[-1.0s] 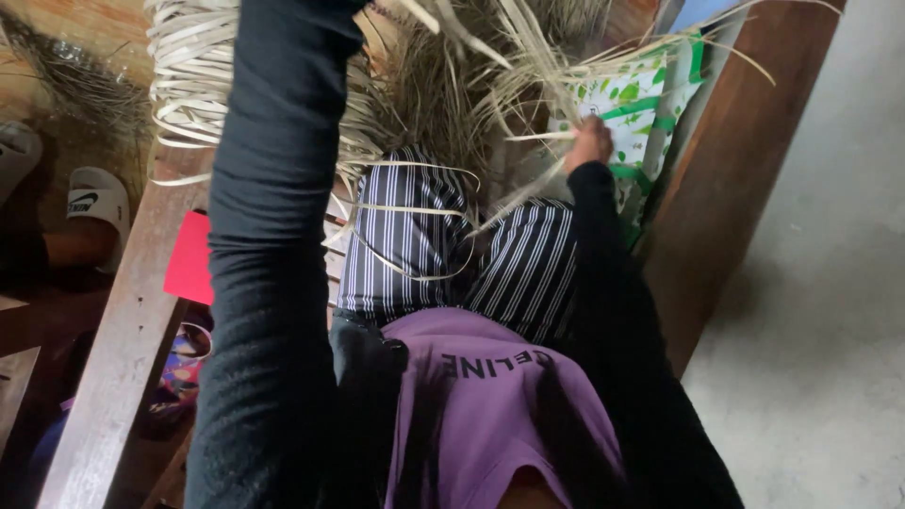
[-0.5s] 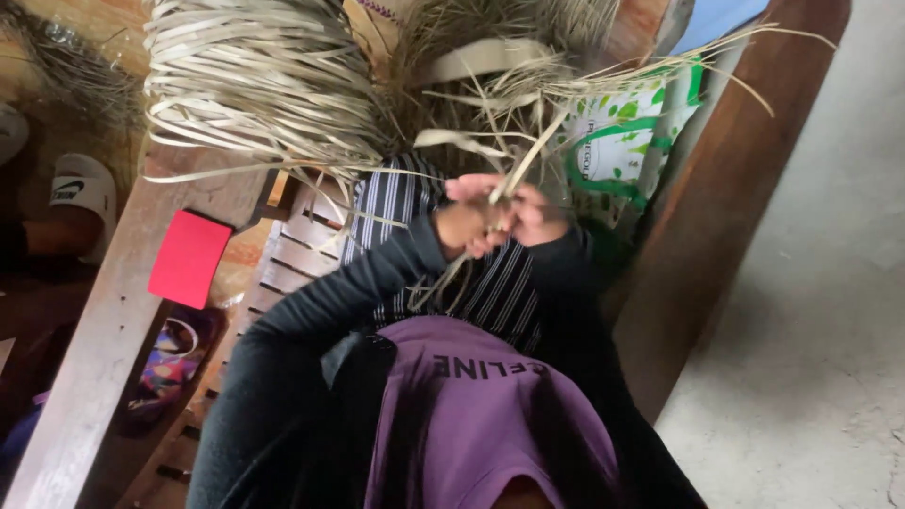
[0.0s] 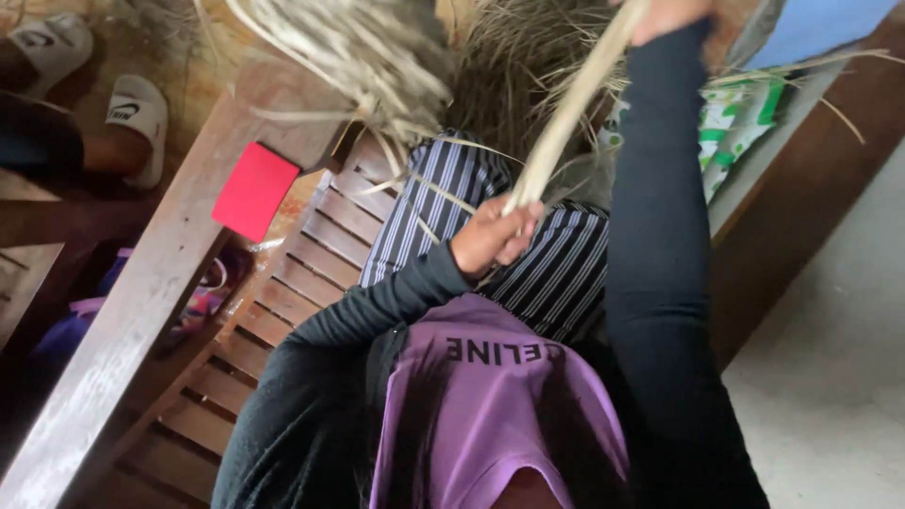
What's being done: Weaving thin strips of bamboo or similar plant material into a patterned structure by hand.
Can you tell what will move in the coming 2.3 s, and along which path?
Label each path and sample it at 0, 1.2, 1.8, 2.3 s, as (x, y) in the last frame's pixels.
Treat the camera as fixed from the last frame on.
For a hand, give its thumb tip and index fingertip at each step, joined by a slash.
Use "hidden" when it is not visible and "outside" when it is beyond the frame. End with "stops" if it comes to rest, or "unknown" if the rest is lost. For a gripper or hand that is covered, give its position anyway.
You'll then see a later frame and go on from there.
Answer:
small bunch of pale dried leaf strips: (568, 113) (468, 184) (489, 150) (552, 120)
left hand: (534, 206)/(531, 225) (482, 225)/(480, 222) (498, 182)/(500, 191) (471, 176)/(464, 179)
right hand: outside (457, 82)/(464, 45) (532, 183)/(528, 215) (517, 135)/(553, 134)

